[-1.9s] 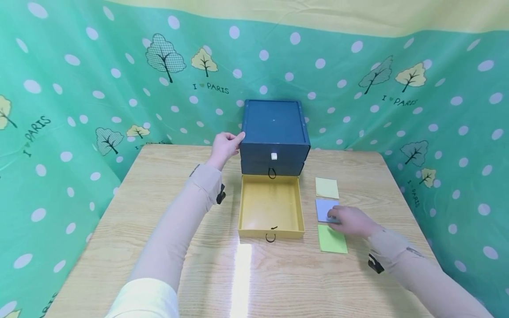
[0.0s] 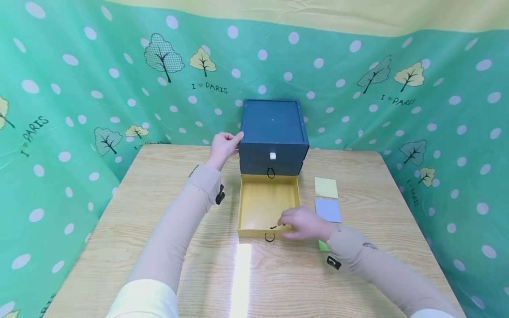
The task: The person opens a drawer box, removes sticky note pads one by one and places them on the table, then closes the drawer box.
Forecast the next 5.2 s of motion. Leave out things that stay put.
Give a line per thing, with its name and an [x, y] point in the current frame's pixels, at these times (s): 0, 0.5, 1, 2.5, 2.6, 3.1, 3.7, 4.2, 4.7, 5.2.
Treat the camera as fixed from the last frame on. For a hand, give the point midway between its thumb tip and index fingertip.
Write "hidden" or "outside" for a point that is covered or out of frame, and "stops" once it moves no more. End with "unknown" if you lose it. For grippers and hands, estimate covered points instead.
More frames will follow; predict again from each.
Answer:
yellow drawer with black loop handle: [270, 208] [270, 208] [270, 208] [270, 208] [269, 207] [270, 204] [269, 202] [269, 200] [269, 197] [269, 196]
right hand: [278, 232] [273, 240] [271, 240] [270, 240] [270, 240] [272, 235] [271, 230] [270, 222] [269, 218] [268, 213]

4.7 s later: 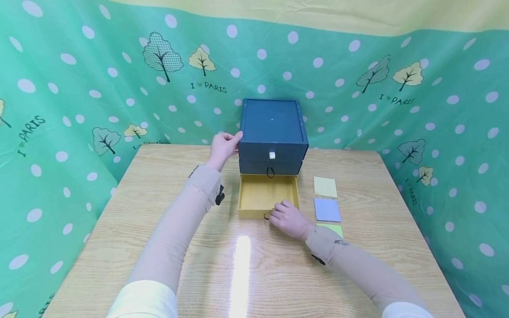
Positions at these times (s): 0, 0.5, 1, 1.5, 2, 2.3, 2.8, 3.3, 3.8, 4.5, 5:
yellow drawer with black loop handle: [269, 197] [268, 195] [267, 194] [269, 191] [267, 190] [268, 189] [268, 187] [268, 185] stops
right hand: [269, 218] [268, 213] [268, 209] [268, 205] [268, 201] [269, 198] [268, 195] [268, 192] [268, 191] stops

